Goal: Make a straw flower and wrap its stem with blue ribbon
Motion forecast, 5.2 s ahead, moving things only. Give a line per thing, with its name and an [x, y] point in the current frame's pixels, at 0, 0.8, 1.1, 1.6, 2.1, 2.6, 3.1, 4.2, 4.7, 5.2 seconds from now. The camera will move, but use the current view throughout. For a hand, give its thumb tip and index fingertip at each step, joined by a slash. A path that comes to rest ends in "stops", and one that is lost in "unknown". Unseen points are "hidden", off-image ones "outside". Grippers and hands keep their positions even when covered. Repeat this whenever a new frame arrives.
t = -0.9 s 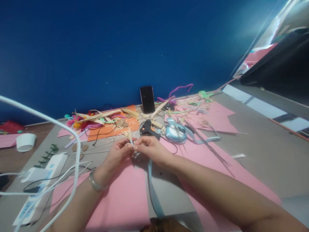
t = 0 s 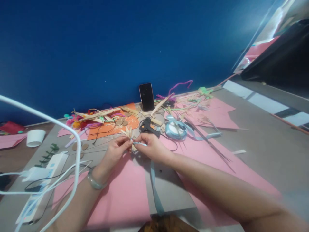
long light blue ribbon strip: [154, 183] [156, 184] [154, 185] [154, 182] [163, 181] [164, 183] [163, 180] [160, 181] [162, 181] [162, 178]
left hand: [133, 141]/[131, 146] [133, 141]/[128, 145] [132, 141]/[128, 144] [132, 142]/[131, 138] [132, 141]/[132, 146] [133, 141]/[129, 145] [130, 141]/[134, 142] [132, 140]/[130, 143] [133, 140]/[128, 143] [129, 138]/[134, 138]

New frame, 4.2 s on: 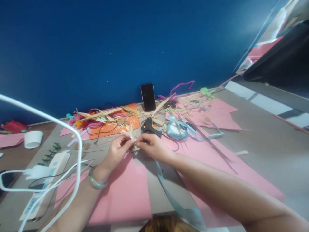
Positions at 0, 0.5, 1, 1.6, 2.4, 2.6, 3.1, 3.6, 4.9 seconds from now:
left hand: [134, 139]/[131, 143] [135, 139]/[130, 143] [131, 138]/[136, 138] [134, 140]/[131, 147] [133, 140]/[134, 142] [134, 142]/[134, 144] [133, 139]/[131, 144] [133, 139]/[130, 144] [131, 138]/[129, 141]

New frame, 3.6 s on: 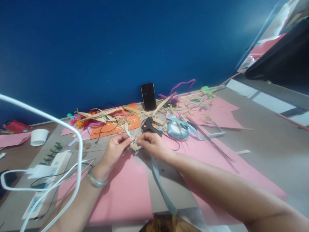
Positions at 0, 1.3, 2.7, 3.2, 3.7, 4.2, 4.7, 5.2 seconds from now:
long light blue ribbon strip: [158, 177] [158, 178] [151, 173] [150, 177] [150, 174] [152, 178] [153, 176] [148, 174]
left hand: [133, 138]/[130, 144] [131, 137]/[129, 141] [129, 136]/[127, 138] [130, 137]/[128, 137] [130, 137]/[126, 137] [133, 138]/[128, 139] [133, 138]/[129, 142] [132, 138]/[126, 138]

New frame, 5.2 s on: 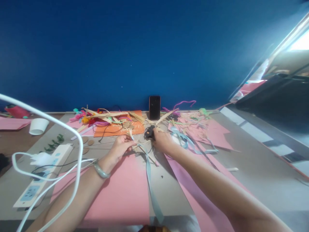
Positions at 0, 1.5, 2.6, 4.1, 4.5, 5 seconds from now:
long light blue ribbon strip: [149, 177] [149, 179] [162, 178] [166, 178] stops
black hot glue gun: [150, 133] [153, 142] stops
right hand: [156, 140]/[154, 134] [153, 147]/[159, 152] stops

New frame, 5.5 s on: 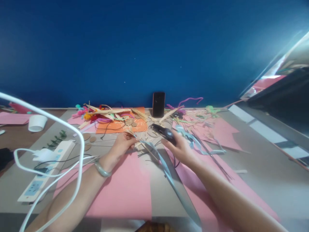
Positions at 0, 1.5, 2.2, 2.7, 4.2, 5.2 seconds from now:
long light blue ribbon strip: [169, 176] [166, 182] [165, 182] [164, 183] [163, 186] [162, 184]
black hot glue gun: [164, 133] [145, 129] stops
right hand: [162, 138]/[162, 136] [144, 142]/[144, 145] [145, 142]/[144, 145] [145, 143]/[143, 145] [143, 145]/[143, 146] [146, 145]/[143, 143]

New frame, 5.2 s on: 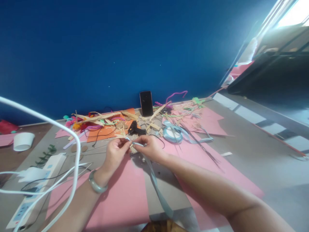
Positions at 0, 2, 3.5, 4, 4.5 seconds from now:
straw flower with thin stem: [127, 139] [127, 135] [128, 137] [127, 136] [139, 143]
long light blue ribbon strip: [154, 180] [153, 191] [146, 168] [147, 174] [156, 182]
left hand: [133, 141]/[130, 143] [131, 139]/[129, 139] [132, 142]/[129, 141] [131, 143]/[129, 141] [141, 153]/[140, 149]
right hand: [136, 145]/[133, 144] [99, 170]/[88, 164] unknown

